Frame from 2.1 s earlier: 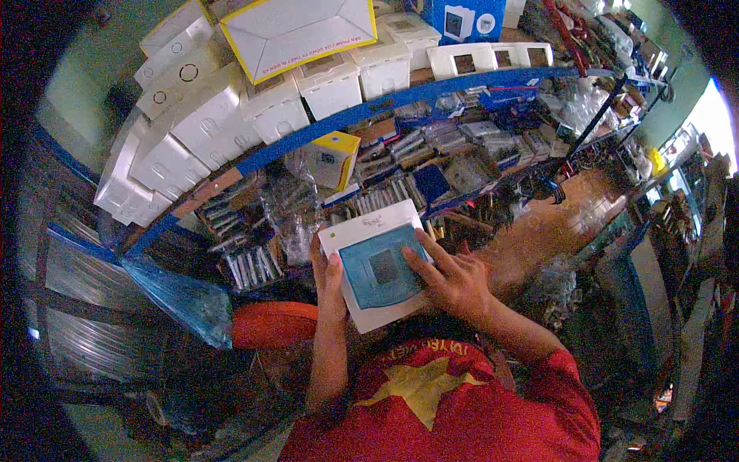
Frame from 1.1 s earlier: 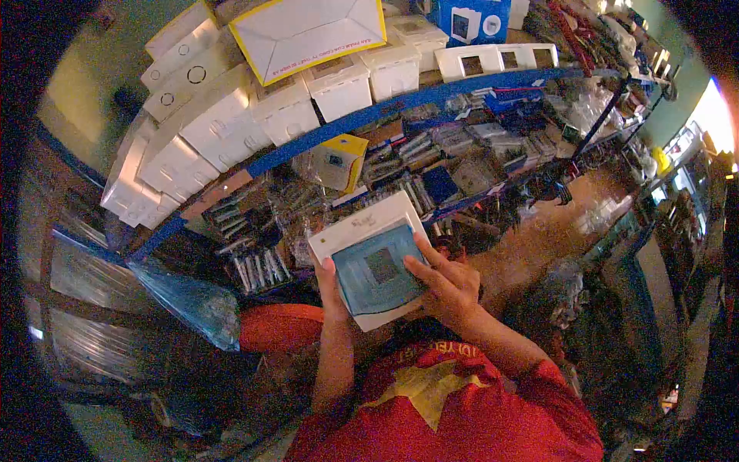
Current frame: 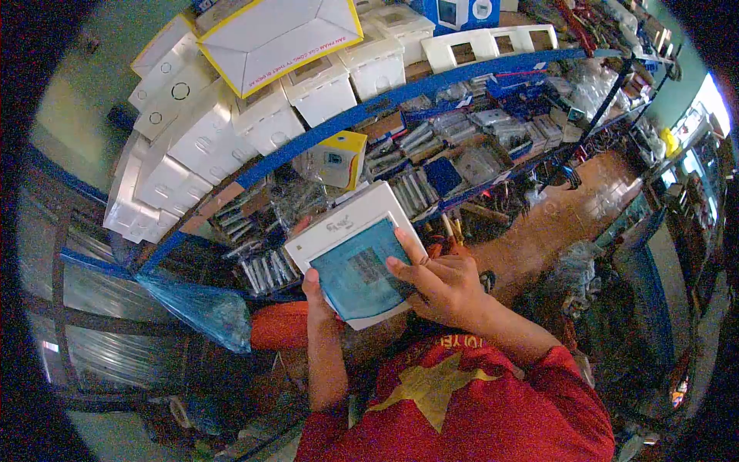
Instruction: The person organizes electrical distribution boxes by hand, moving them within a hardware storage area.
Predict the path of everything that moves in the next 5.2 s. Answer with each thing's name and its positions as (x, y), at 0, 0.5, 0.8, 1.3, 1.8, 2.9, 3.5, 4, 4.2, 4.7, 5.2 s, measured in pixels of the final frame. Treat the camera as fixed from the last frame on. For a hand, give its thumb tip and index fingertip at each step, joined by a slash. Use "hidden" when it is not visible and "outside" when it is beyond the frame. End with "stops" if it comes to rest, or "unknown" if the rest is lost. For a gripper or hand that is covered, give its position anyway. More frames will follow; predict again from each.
white plastic distribution box: (356, 254) (349, 259) (378, 253) (400, 257) (398, 267) (415, 284) (402, 206) (402, 198) (403, 202) (405, 216) (423, 206)
translucent blue cover: (363, 271) (351, 282) (384, 274) (403, 282) (401, 282) (417, 302) (404, 233) (406, 226) (405, 228) (410, 237) (429, 217)
dark red cloth: hidden hidden hidden hidden (485, 287) (478, 272) (482, 218) (480, 211) (477, 214) (478, 219) (485, 241)
left hand: (309, 273)/(325, 229) (290, 271)/(303, 210) (324, 268)/(326, 205) (352, 263)/(347, 203) (356, 266)/(357, 218) (424, 285)/(406, 232) (406, 212)/(375, 160) (408, 201)/(374, 147) (411, 198)/(378, 150) (410, 212)/(374, 171) (404, 198)/(382, 182)
right hand: (417, 285)/(396, 264) (412, 288)/(401, 270) (429, 242)/(447, 203) (445, 265)/(428, 207) (436, 266)/(425, 218) (426, 270)/(406, 230) (422, 218)/(408, 161) (422, 210)/(407, 158) (420, 210)/(405, 161) (424, 217)/(413, 170) (447, 199)/(448, 164)

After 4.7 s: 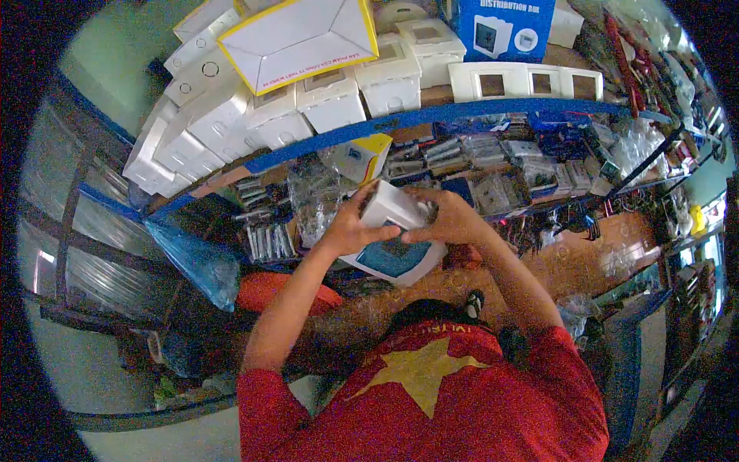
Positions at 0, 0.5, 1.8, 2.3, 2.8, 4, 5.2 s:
white plastic distribution box: (394, 234) (412, 230) (405, 225) (399, 226) (406, 214) (420, 220) (413, 210)
translucent blue cover: (393, 255) (415, 242) (409, 233) (409, 235) (425, 233) (437, 231) (422, 211)
dark red cloth: (463, 256) (462, 281) (470, 267) (449, 287) (452, 295) (475, 290) (451, 294)
left hand: (397, 232)/(378, 183) (394, 219)/(381, 195) (360, 206)/(355, 177) (358, 220)/(340, 188) (377, 226)/(338, 189) (382, 207)/(359, 180) (359, 193)/(363, 184)
right hand: (410, 241)/(416, 191) (436, 231)/(451, 194) (438, 205)/(457, 169) (434, 244)/(453, 207) (438, 245)/(467, 220) (462, 227)/(465, 213) (428, 259)/(448, 230)

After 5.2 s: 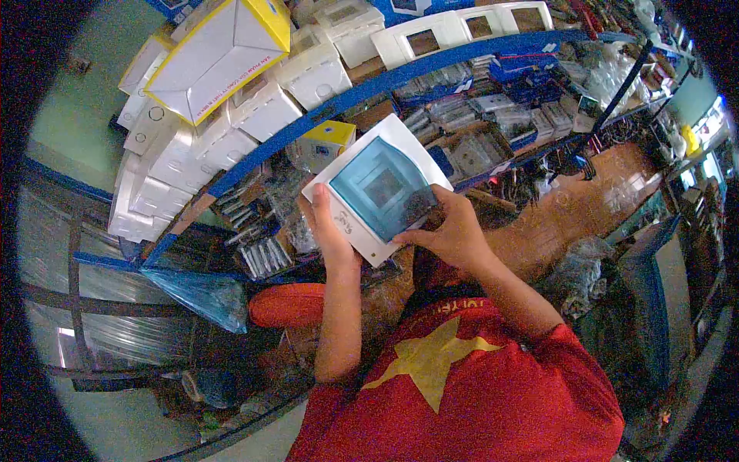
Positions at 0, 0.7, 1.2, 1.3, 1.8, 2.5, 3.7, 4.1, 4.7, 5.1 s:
white plastic distribution box: (376, 191) (375, 189) (375, 188) (378, 186) (358, 196) (344, 205) (371, 203) (368, 206) (381, 206) (382, 200)
translucent blue cover: (382, 189) (381, 187) (426, 196) (433, 201) (422, 183) (403, 182) (415, 193) (416, 192) (393, 203) (392, 191)
dark red cloth: (434, 268) (427, 257) (424, 267) (423, 274) (435, 264) (424, 270) (433, 274) (441, 275) (444, 283) (446, 265)
left hand: (316, 188)/(322, 178) (317, 185)/(318, 178) (386, 218)/(309, 167) (395, 233)/(315, 165) (373, 213)/(297, 170) (315, 205)/(291, 185) (313, 205)/(314, 193) (300, 223)/(320, 196) (312, 217)/(319, 193) (317, 202)/(331, 181)
right hand: (400, 237)/(416, 203) (395, 236)/(411, 204) (405, 247)/(422, 208) (409, 253)/(422, 217) (410, 241)/(421, 197) (404, 241)/(423, 182) (427, 233)/(439, 201) (427, 241)/(437, 216) (407, 250)/(437, 208) (407, 233)/(433, 194)

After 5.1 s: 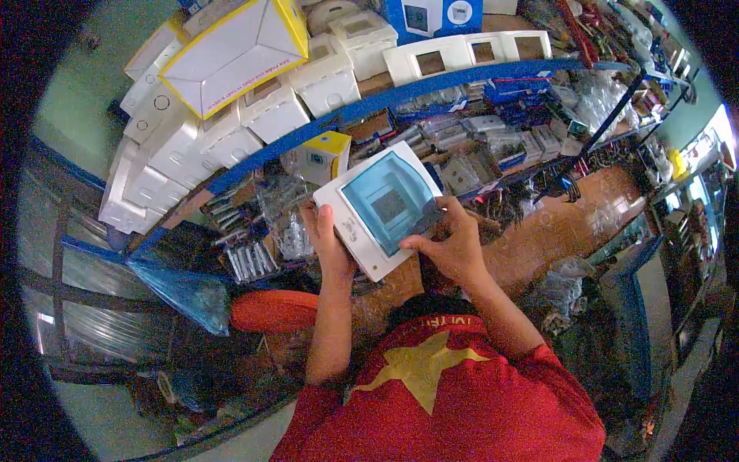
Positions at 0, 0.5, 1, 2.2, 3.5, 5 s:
translucent blue cover: (390, 202) (395, 205) (393, 208) (386, 213) stops
dark red cloth: (438, 275) (440, 271) (433, 272) (426, 280) (420, 294) (437, 277)
left hand: (316, 208)/(329, 189) (345, 212)/(321, 197) (338, 214)/(325, 201) (333, 221)/(310, 208) (325, 223)/(314, 202) (321, 215)/(323, 202)
right hand: (402, 243)/(429, 207) (405, 245)/(427, 207) (404, 249)/(428, 212) (399, 244)/(408, 238) (391, 242)/(392, 247) (396, 236)/(396, 234)

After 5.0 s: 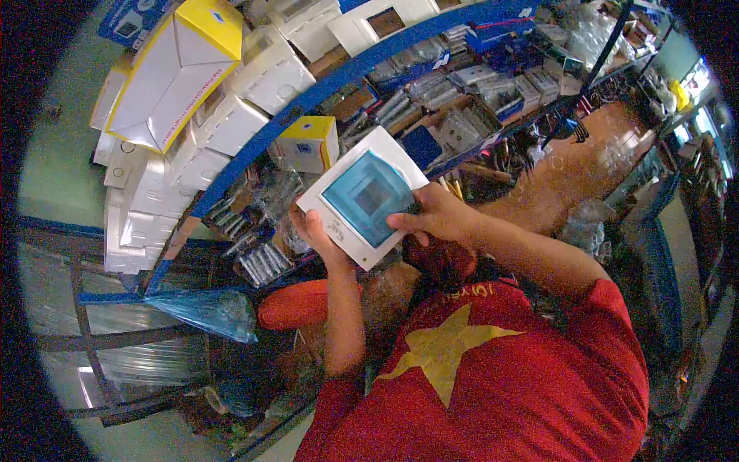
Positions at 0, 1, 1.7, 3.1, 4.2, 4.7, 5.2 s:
white plastic distribution box: (363, 198) (357, 189) (375, 188) (443, 214) (424, 94) (469, 128) (483, 129)
translucent blue cover: (368, 198) (364, 192) (380, 191) (474, 222) hidden hidden hidden
white and yellow cardboard box: (176, 75) (176, 75) (176, 75) (176, 75) (171, 97) (272, 126) (299, 110)
dark red cloth: (441, 258) (458, 241) (470, 244) (446, 298) (415, 221) (421, 238) (435, 237)
left hand: (309, 211)/(311, 195) (291, 218)/(295, 191) (304, 208)/(307, 177) (166, 182)/(162, 158) (194, 155)/(111, 181) (212, 184)/(175, 176) (187, 151)/(191, 139)
right hand: (388, 221)/(389, 218) (414, 214)/(416, 164) (426, 196)/(422, 146) (494, 248)/(469, 223) (477, 125)/(425, 108) (473, 157)/(430, 130) (492, 157)/(449, 129)

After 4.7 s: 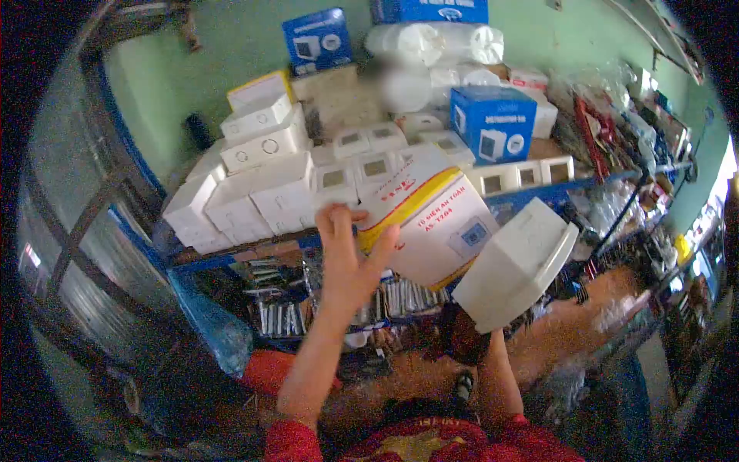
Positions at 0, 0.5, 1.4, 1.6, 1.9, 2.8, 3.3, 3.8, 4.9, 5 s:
white plastic distribution box: (516, 267) (523, 269) (506, 283) (497, 286) hidden hidden hidden hidden hidden hidden
white and yellow cardboard box: (425, 219) (457, 221) (485, 239) (462, 241) (460, 240) (477, 241) (472, 217) (217, 46) (254, 60) (256, 57)
dark red cloth: (462, 334) (471, 335) (470, 359) (471, 358) hidden hidden hidden hidden hidden hidden
left hand: (392, 231)/(357, 208) (420, 206)/(406, 198) (500, 299)/(483, 246) (455, 261)/(437, 235) (450, 267)/(457, 230) (477, 308)/(503, 264) (491, 280)/(389, 219) (175, 49)/(187, 56) (234, 81)/(217, 68) (235, 86)/(222, 74)
right hand: (516, 284)/(488, 263) (526, 287)/(499, 266) (521, 309)/(497, 285) (516, 319)/(493, 295) unknown

